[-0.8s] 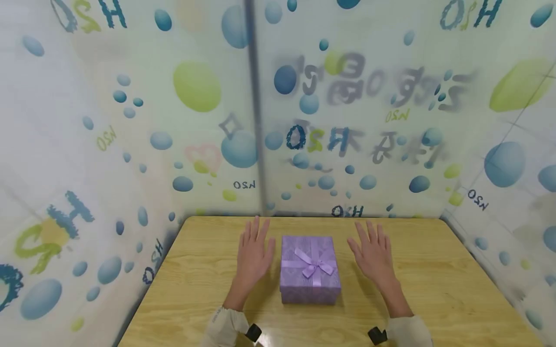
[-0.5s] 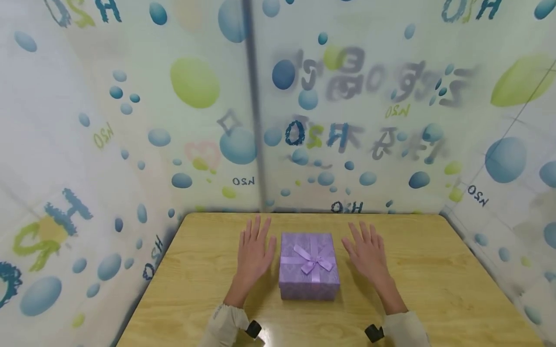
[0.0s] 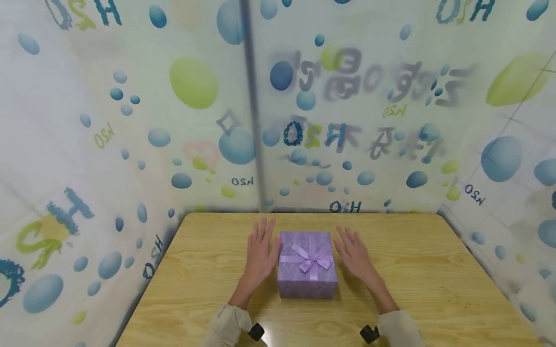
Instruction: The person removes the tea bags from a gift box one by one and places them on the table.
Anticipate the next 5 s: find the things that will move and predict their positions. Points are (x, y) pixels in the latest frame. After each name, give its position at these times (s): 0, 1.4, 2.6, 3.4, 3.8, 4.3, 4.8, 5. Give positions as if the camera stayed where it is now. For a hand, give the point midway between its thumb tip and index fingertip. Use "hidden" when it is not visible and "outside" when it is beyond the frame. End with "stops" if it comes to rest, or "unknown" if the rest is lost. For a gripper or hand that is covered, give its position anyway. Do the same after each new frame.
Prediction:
purple gift box lid with bow: (307, 258) (315, 255) (315, 250) (297, 243) (284, 244) (269, 248) (253, 251) (248, 252)
right hand: (334, 234) (330, 234) (330, 228) (312, 237) (300, 242) (285, 242) (269, 244) (263, 247)

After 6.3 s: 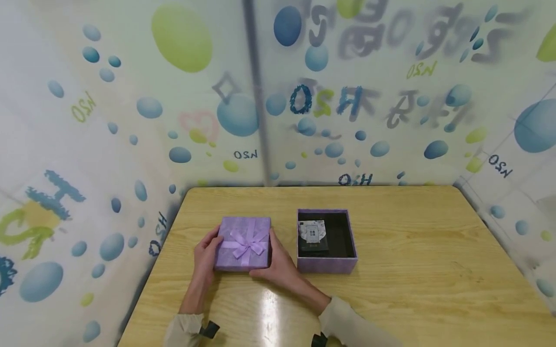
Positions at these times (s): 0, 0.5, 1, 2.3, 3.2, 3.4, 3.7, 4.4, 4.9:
left hand: (216, 231) (217, 231) (217, 233) (218, 233) (216, 228) (239, 220) (280, 218) (296, 229) (295, 232)
right hand: (256, 248) (255, 248) (252, 252) (254, 257) (304, 231) (327, 217) (343, 210) (342, 213) (321, 219)

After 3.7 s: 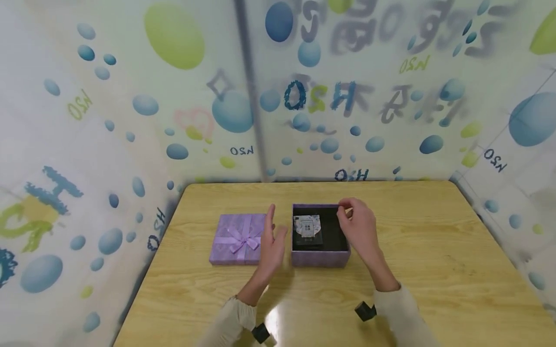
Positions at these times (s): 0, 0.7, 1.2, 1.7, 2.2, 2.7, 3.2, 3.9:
left hand: (274, 214) (291, 224) stops
right hand: (336, 205) (336, 208) (315, 214) (310, 229) (308, 227) (308, 224) (306, 217) (304, 213)

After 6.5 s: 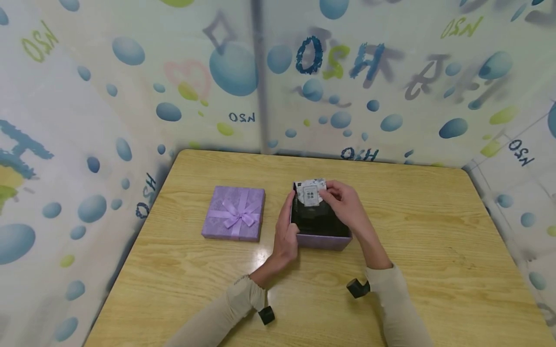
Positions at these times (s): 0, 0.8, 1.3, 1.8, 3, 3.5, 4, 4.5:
white and black tea bag packet: (311, 197) (327, 191) (344, 187) (357, 184) (367, 185) (366, 190) (369, 193) (368, 195)
right hand: (314, 189) (332, 182) (347, 178) (361, 176) (372, 181) (370, 187) (372, 190) (372, 193)

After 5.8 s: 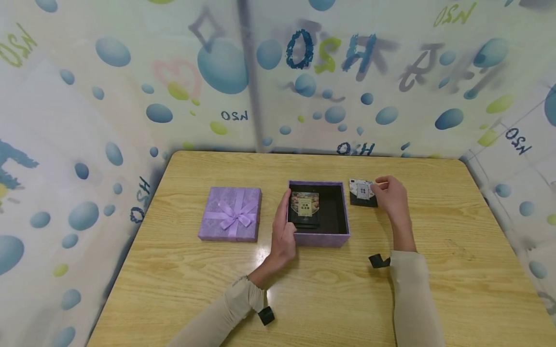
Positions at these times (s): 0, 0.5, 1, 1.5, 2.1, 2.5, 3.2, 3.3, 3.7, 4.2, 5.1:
right hand: (370, 183) (366, 180) (358, 179) (346, 181) (326, 189) (309, 199) (308, 206) stops

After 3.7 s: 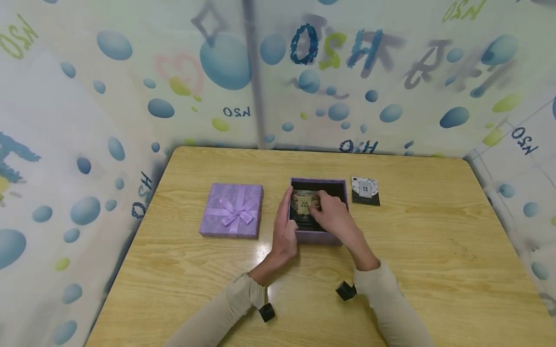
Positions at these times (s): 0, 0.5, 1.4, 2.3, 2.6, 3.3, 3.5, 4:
right hand: (307, 202) (304, 202) (307, 201) (302, 201) (303, 199) (305, 194) (307, 191) (309, 189)

